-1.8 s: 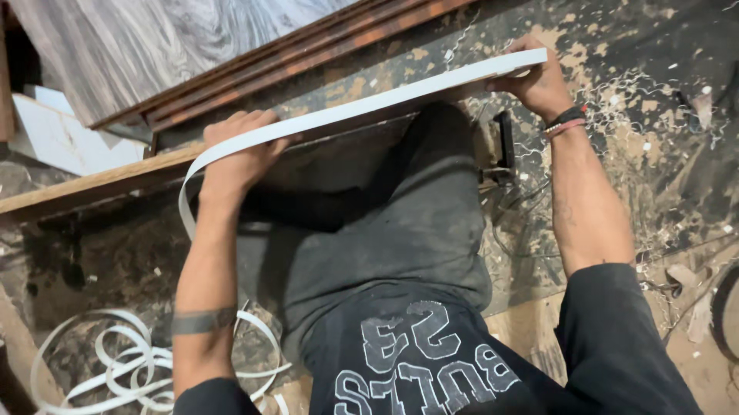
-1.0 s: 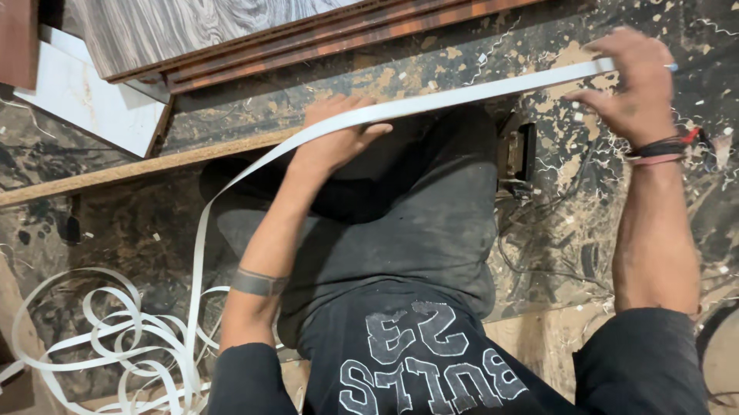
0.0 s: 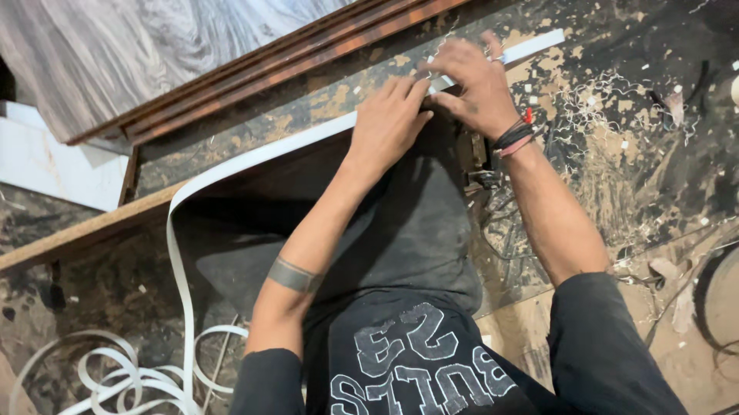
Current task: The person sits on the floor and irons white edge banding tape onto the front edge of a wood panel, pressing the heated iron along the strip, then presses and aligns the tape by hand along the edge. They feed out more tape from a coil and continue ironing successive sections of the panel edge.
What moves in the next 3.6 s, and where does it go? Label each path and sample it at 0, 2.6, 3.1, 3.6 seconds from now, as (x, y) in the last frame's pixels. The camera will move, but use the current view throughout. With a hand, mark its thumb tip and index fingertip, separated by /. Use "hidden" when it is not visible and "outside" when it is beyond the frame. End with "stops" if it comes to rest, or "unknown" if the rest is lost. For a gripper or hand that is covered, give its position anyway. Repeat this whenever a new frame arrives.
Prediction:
long brown wood panel: (260, 171) (300, 161) stops
white edge banding tape: (277, 148) (307, 140) stops
left hand: (428, 115)/(424, 83) (437, 95)/(430, 82) (436, 96)/(425, 86) (428, 98)/(414, 88)

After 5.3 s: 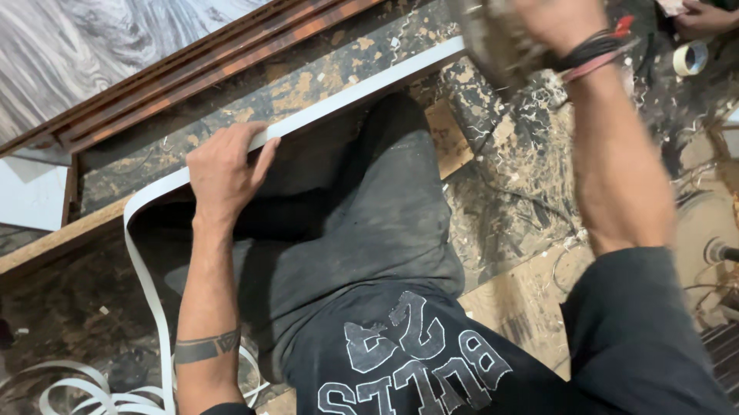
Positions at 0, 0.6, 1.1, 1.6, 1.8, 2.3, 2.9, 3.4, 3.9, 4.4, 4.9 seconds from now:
long brown wood panel: (277, 144) (253, 154) (266, 147) (267, 145) (256, 150) (195, 178) (200, 177) (213, 172) (250, 157) (267, 151) (262, 158)
white edge banding tape: (277, 129) (271, 130) (276, 129) (277, 127) (267, 131) (193, 159) (194, 157) (207, 157) (244, 145) (262, 137) (256, 145)
old electric iron with black handle: (502, 37) (328, 101) (385, 71) (437, 44) (334, 96) (215, 156) (227, 147) (458, 40) (567, 59) (452, 132) (450, 133)
left hand: (276, 139)/(262, 130) (273, 141)/(258, 129) (275, 139)/(259, 128) (276, 139)/(261, 127) (263, 145)/(248, 132) (193, 171)/(174, 159) (190, 170)/(175, 161) (189, 178)/(171, 167) (183, 187)/(169, 176) (166, 197)/(157, 190) (162, 206)/(155, 194)
right hand: outside (298, 74)/(311, 39) unknown

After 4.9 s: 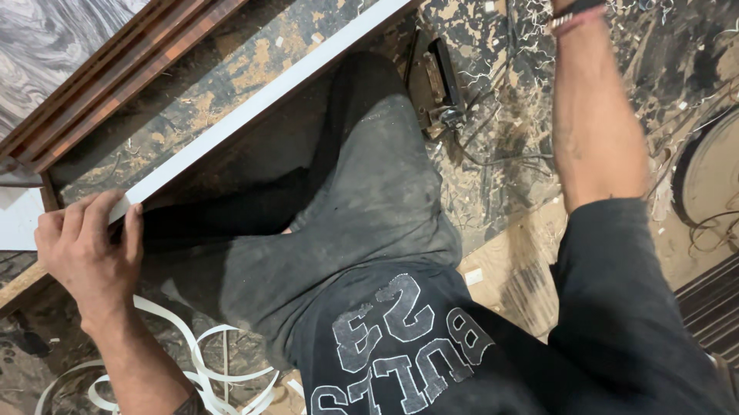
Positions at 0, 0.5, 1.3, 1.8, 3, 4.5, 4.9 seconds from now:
long brown wood panel: (225, 148) (213, 153) (171, 184) (185, 178) (192, 172) (179, 178) (190, 172)
white edge banding tape: (216, 135) (203, 141) (161, 171) (176, 166) (183, 160) (172, 166) (181, 161)
left hand: (129, 218)/(116, 208) (139, 201)/(121, 194) (145, 198)/(123, 188) (148, 199)/(126, 190) stops

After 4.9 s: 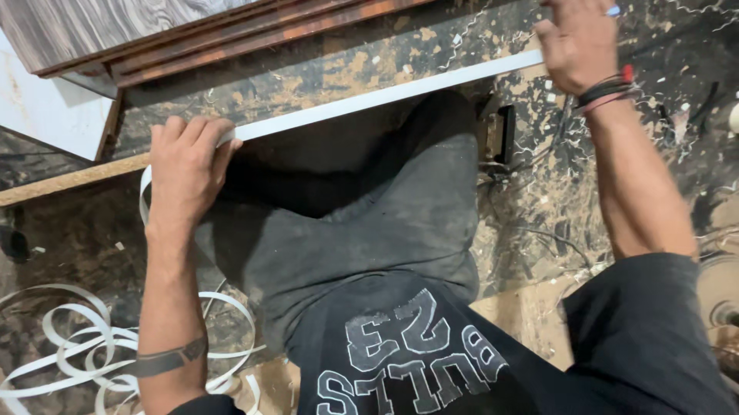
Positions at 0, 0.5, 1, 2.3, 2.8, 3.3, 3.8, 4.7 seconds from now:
long brown wood panel: (283, 136) (261, 140) (283, 134) (305, 132) (257, 137) (267, 122) (493, 74) (495, 66)
white edge banding tape: (281, 123) (248, 129) (279, 123) (303, 118) (232, 132) (241, 111) (314, 86) (280, 83)
left hand: (239, 144)/(230, 129) (237, 143)/(229, 124) (237, 145)/(228, 127) (232, 146)/(218, 136) (242, 143)/(227, 123) (237, 124)/(220, 111) (184, 134)/(181, 129) (104, 114)/(120, 114)
right hand: (531, 28)/(532, 2) (261, 138)/(245, 94) outside (513, 14)/(518, 2) (210, 102)/(214, 75) (292, 112)/(286, 91) (536, 45)/(540, 29) (493, 72)/(499, 55)

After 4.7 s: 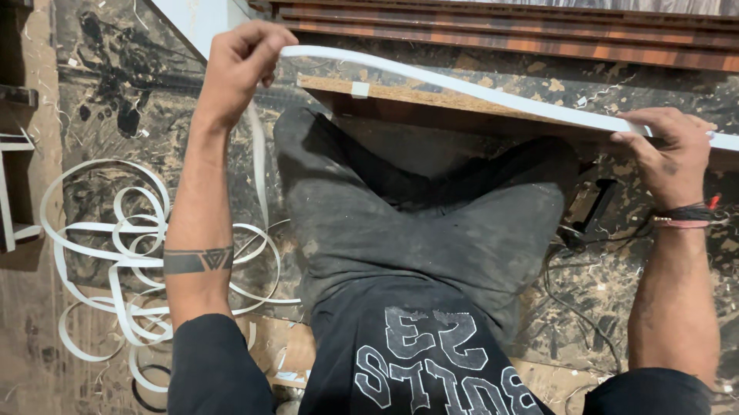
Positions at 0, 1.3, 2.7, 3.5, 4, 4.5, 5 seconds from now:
long brown wood panel: (624, 138) (661, 146) (666, 145) (646, 143) (631, 137) (645, 140) (656, 141)
white edge banding tape: (427, 76) (456, 105) (476, 106) (438, 101) (427, 98) (423, 100) (372, 89)
old electric iron with black handle: (589, 207) (589, 207) outside (596, 122) (672, 142) outside (538, 113)
left hand: (285, 44)/(292, 49) (553, 141)/(567, 120) (568, 129)/(568, 112) (532, 126)/(532, 107) (512, 121)/(515, 103) (512, 121)/(509, 102) (458, 113)/(459, 92)
right hand: (619, 143)/(632, 130) (563, 130)/(581, 105) outside (630, 62)/(649, 75) (726, 84)/(732, 87) outside (562, 51)/(566, 48)

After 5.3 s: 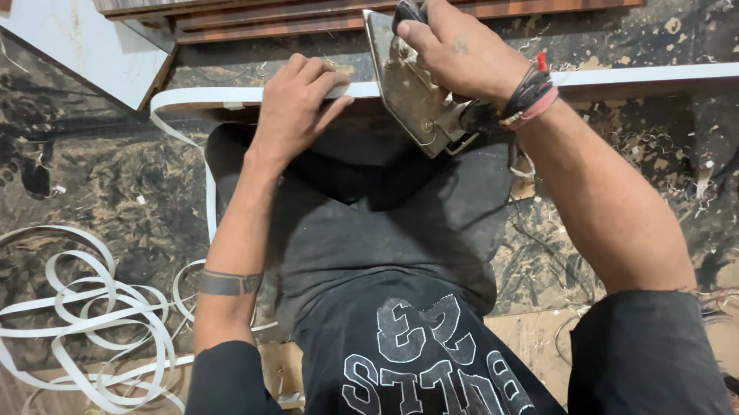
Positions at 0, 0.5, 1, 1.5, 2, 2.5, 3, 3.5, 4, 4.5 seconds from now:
long brown wood panel: (577, 92) (567, 93) (568, 95) (530, 99) (572, 95) (563, 97) (559, 94) (576, 98) (576, 96) (560, 98)
white edge banding tape: (254, 95) (339, 90) (474, 65) (348, 95) (353, 94) (353, 93) (350, 95) (336, 96) (303, 96) (321, 82)
old electric iron with black handle: (418, 86) (560, 80) (617, 82) (576, 89) (415, 93) (582, 86) (643, 87) (412, 93) (384, 97) (570, 87)
left hand: (349, 100)/(343, 80) (347, 99)/(341, 82) (465, 80)/(464, 54) (340, 103)/(337, 87) (345, 103)/(341, 86) (344, 104)/(342, 87) (342, 105)/(340, 88) (325, 107)/(321, 88) (288, 106)/(281, 88) (316, 97)/(307, 77)
right hand: (401, 24)/(416, 17) (579, 21)/(568, 35) (650, 21)/(648, 51) (601, 27)/(594, 45) (399, 45)/(420, 30) (605, 34)/(592, 40) (679, 28)/(673, 57) (400, 44)/(405, 60) (365, 45)/(373, 60) (593, 35)/(586, 48)

